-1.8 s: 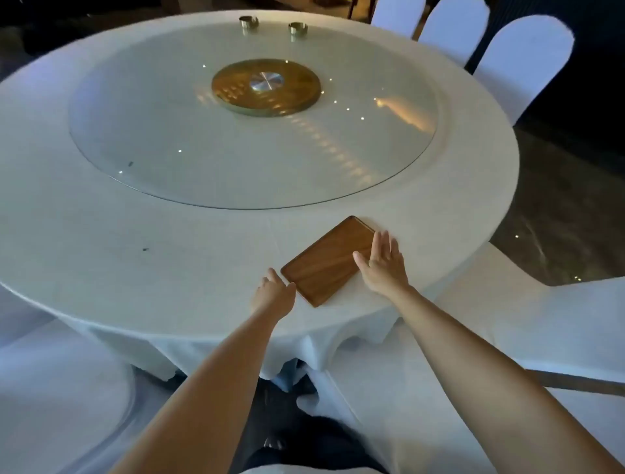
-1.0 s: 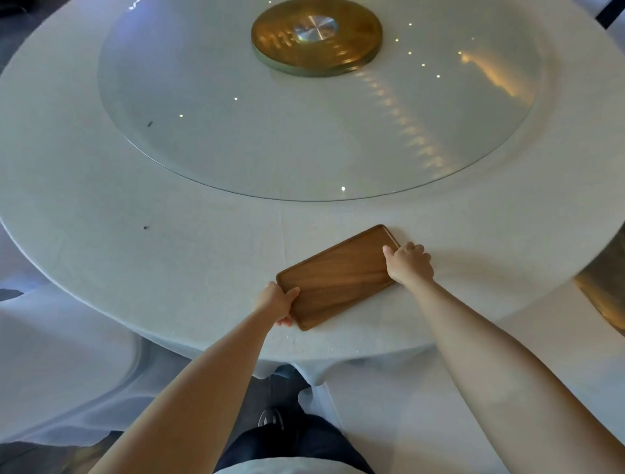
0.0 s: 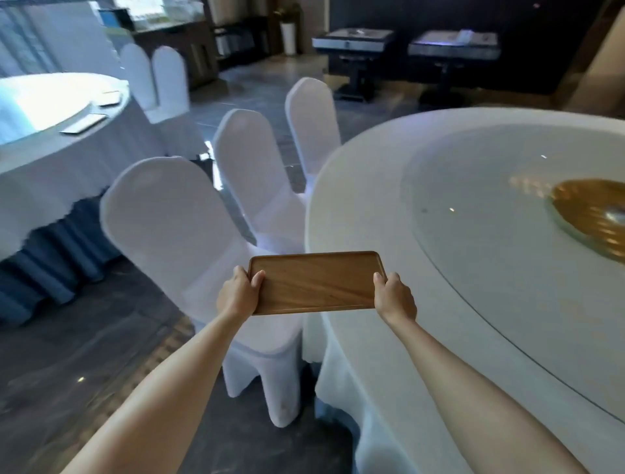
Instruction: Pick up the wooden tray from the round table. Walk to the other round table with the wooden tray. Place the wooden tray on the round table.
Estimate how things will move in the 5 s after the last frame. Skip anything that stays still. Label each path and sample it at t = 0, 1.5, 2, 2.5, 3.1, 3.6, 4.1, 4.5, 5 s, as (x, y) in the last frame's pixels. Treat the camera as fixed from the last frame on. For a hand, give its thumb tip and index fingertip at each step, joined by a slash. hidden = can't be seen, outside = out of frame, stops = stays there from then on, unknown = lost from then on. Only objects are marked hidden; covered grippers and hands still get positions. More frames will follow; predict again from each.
light brown wooden tray: (316, 282) outside (15, 120) (76, 112) (86, 114) (85, 120) stops
left hand: (257, 269)/(246, 284) outside outside (47, 116)/(46, 126) (61, 122)/(63, 131) (62, 129)/(65, 136) (61, 130)/(66, 137) (52, 117)/(55, 126) (101, 103)/(103, 110)
right hand: (379, 273)/(386, 285) (27, 132)/(43, 144) (53, 109)/(65, 119) (105, 103)/(105, 106) (104, 101)/(112, 108) (102, 111)/(107, 113) (100, 113)/(106, 115) (97, 106)/(102, 107) (110, 88)/(111, 90)

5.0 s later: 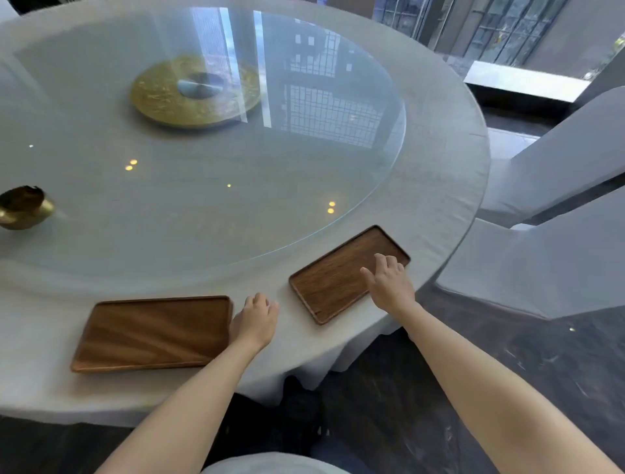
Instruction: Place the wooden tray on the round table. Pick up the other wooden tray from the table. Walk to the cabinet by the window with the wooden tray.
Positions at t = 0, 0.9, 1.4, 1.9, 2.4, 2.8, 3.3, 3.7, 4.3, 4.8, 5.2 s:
dark brown wooden tray: (347, 274) (342, 276) (280, 260) (154, 301) (157, 329) (157, 333) (156, 331) (159, 327) (232, 309) (449, 311) outside
left hand: (271, 300)/(264, 307) (297, 289)/(286, 303) (220, 269)/(211, 284) (76, 303)/(65, 319) (89, 324)/(79, 333) (84, 328)/(79, 334) (98, 326)/(84, 328) (120, 332)/(100, 337) (192, 306)/(168, 306) (418, 294)/(377, 287) outside
right hand: (364, 266)/(375, 255) (394, 252)/(402, 261) (341, 244)/(349, 256) (218, 293)/(233, 304) (214, 326)/(230, 337) (213, 333)/(233, 337) (206, 330)/(230, 331) (189, 332)/(215, 339) (272, 320)/(298, 321) (507, 343)/(526, 357) outside

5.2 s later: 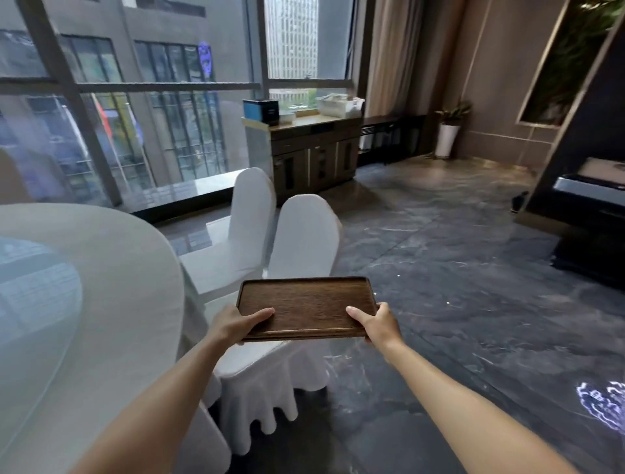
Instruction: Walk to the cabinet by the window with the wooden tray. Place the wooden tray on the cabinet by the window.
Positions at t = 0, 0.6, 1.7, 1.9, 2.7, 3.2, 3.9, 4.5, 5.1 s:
dark brown wooden tray: (307, 307) (373, 214) (377, 149) (368, 139) (351, 122) (333, 119) (315, 114) (304, 115) (299, 116)
left hand: (275, 310)/(258, 324) (354, 211)/(341, 221) (368, 146)/(359, 155) (360, 137)/(350, 146) (345, 121)/(337, 126) (329, 118)/(322, 124) (311, 113)/(307, 117) (300, 115)/(296, 119) (295, 116)/(291, 120)
right hand: (346, 305)/(364, 308) (398, 213)/(409, 221) (390, 147)/(391, 150) (379, 137)/(381, 139) (359, 119)/(360, 120) (340, 116)/(341, 118) (320, 112)/(321, 114) (308, 114)/(309, 115) (303, 115)/(304, 117)

